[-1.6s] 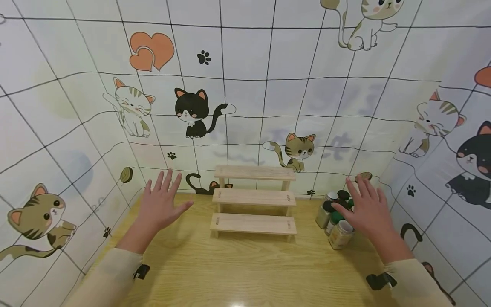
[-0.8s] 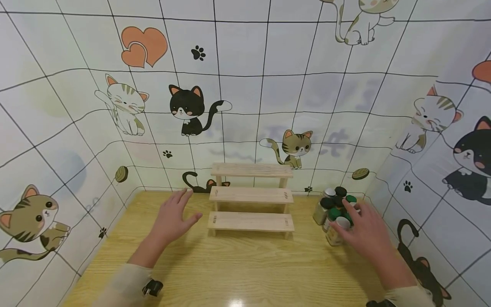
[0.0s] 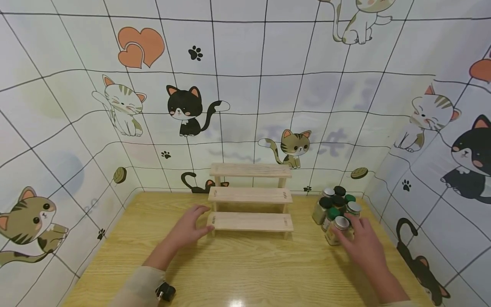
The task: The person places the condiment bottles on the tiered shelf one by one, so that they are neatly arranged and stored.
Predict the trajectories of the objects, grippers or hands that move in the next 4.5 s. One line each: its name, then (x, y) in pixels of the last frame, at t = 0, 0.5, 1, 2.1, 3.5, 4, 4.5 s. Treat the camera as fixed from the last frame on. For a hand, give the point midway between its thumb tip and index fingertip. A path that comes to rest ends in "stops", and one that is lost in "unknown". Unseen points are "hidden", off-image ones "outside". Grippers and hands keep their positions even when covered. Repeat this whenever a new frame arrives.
silver-lidded jar of tan spice: (337, 230) (336, 230) (334, 232) (308, 208) (258, 164) (243, 158) (232, 155)
right hand: (342, 223) (341, 225) (338, 226) (310, 203) (262, 157) (247, 149) (236, 147)

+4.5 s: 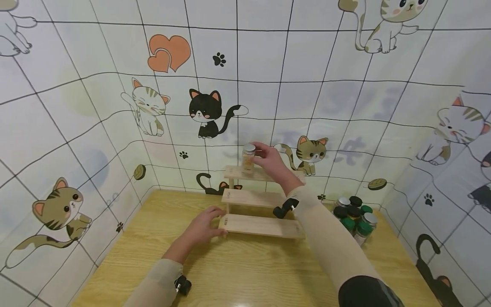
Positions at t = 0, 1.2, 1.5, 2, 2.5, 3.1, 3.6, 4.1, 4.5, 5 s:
right hand: (252, 151) (245, 154) (254, 158) (288, 178) (327, 194) (363, 216) (366, 228) (367, 231) (368, 234) (360, 219)

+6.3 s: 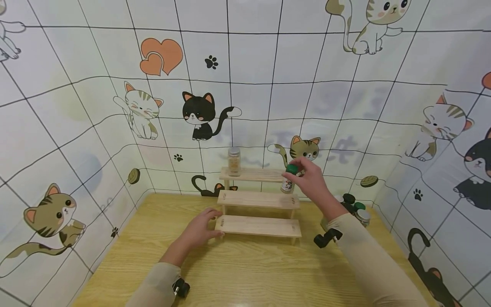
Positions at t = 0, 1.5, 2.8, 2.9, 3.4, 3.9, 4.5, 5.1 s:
green-capped bottle with dark label print: (289, 178) (262, 163) stops
right hand: (289, 170) (261, 155) (294, 172) (300, 174) (327, 185) (354, 196) (367, 208) (365, 216)

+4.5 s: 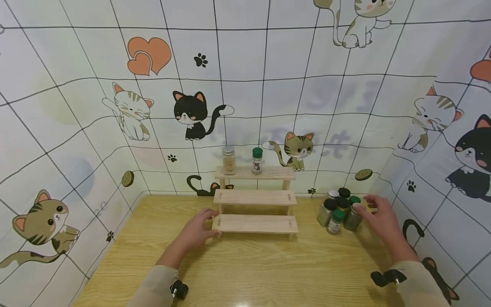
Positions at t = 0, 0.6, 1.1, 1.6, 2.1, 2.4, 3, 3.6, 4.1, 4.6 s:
silver-lidded jar of green herbs: (354, 218) (355, 219) (358, 224) (363, 214) (362, 204) (355, 199) (328, 187) (302, 171) (287, 163) (280, 161)
right hand: (362, 202) (361, 210) (363, 211) (369, 201) (368, 191) (360, 187) (333, 174) (308, 159) (292, 152) (283, 151)

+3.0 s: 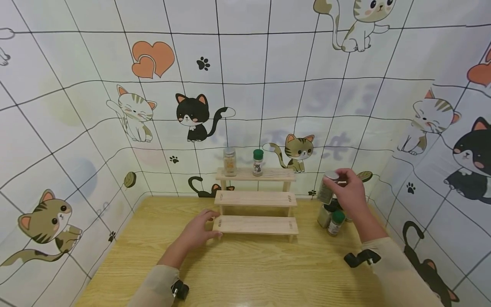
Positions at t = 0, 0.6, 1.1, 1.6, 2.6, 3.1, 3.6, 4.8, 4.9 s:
silver-lidded jar of green herbs: (328, 188) (302, 172) (287, 164) (280, 163) stops
right hand: (333, 176) (308, 161) (292, 153) (284, 152) (286, 153) (306, 171) (333, 189) (341, 214) (341, 214)

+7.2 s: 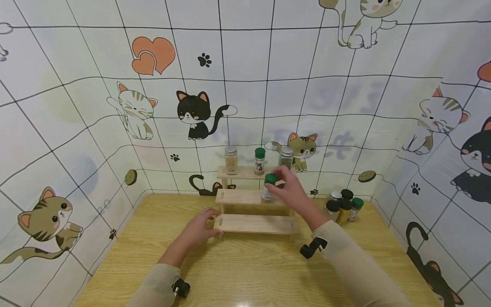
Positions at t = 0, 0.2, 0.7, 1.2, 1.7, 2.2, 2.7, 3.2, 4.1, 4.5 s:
green-capped bottle with white label: (269, 188) (262, 186) (246, 184) (235, 185) (229, 187) stops
right hand: (271, 180) (264, 179) (246, 177) (234, 178) (229, 179) (227, 179) (229, 179) (247, 186) (314, 197) (332, 204)

